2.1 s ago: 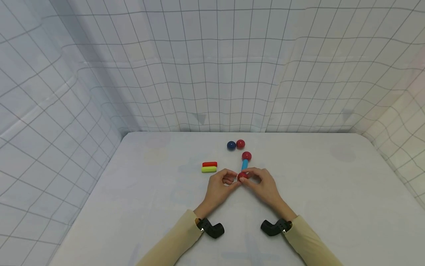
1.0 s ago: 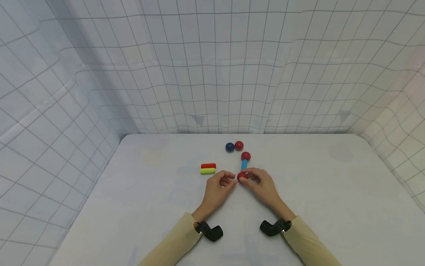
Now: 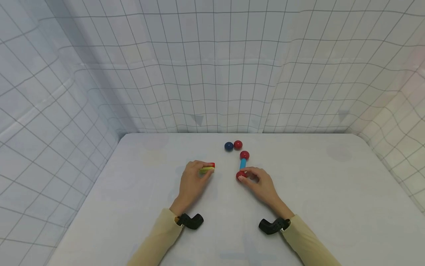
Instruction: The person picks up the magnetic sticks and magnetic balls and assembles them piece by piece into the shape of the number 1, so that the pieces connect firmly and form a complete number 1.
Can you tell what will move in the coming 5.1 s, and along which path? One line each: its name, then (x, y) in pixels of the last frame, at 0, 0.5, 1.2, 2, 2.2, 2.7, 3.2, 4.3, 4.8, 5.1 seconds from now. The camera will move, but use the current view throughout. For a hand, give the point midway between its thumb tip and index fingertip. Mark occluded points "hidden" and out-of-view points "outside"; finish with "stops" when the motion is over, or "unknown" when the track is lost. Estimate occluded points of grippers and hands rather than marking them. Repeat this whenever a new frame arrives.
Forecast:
yellow magnetic stick: (207, 170) (208, 170) (208, 171) (208, 172) (208, 174) (208, 174) (209, 175) (209, 178) (216, 179) (221, 182)
left hand: (206, 168) (202, 170) (203, 171) (203, 172) (203, 172) (204, 172) (204, 173) (204, 177) (211, 179) (215, 182)

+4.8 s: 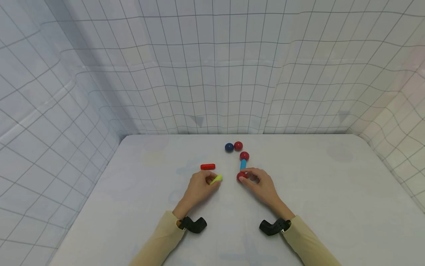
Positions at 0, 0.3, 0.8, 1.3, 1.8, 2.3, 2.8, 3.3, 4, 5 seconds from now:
yellow magnetic stick: (216, 180) (222, 183) (228, 190) (232, 192) (235, 192) (237, 190) stops
left hand: (212, 180) (216, 183) (222, 188) (226, 191) (229, 189) (231, 189) (232, 188) stops

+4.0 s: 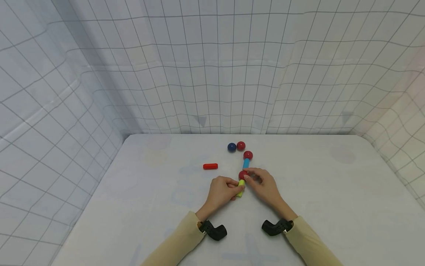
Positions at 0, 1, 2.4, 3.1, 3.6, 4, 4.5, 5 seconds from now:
yellow magnetic stick: (240, 188) (241, 188) (242, 187) (243, 186) (244, 186) (243, 186) (245, 182) (245, 181)

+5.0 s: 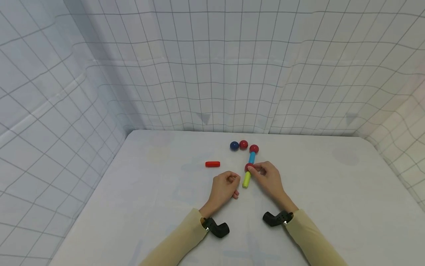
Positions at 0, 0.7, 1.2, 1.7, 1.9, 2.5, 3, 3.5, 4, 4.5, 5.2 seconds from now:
dark blue magnetic ball: (234, 146) (234, 146) (234, 146) (234, 146) (236, 146) (235, 146) (235, 149) (234, 151) (233, 153) (234, 155) (235, 159)
left hand: (233, 178) (233, 175) (231, 154) (231, 145) (232, 144) (231, 145) (232, 147) (231, 150) (229, 151) (232, 154) (231, 158)

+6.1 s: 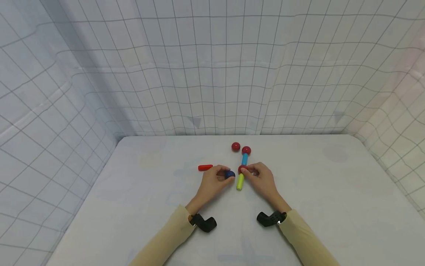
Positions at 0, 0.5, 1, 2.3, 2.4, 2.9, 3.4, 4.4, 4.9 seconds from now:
dark blue magnetic ball: (230, 175) (229, 181) (231, 185) (233, 190) (234, 190) (235, 191) (236, 192) stops
left hand: (225, 175) (225, 180) (226, 185) (227, 190) (228, 191) (229, 192) (230, 193) (233, 194) (234, 194)

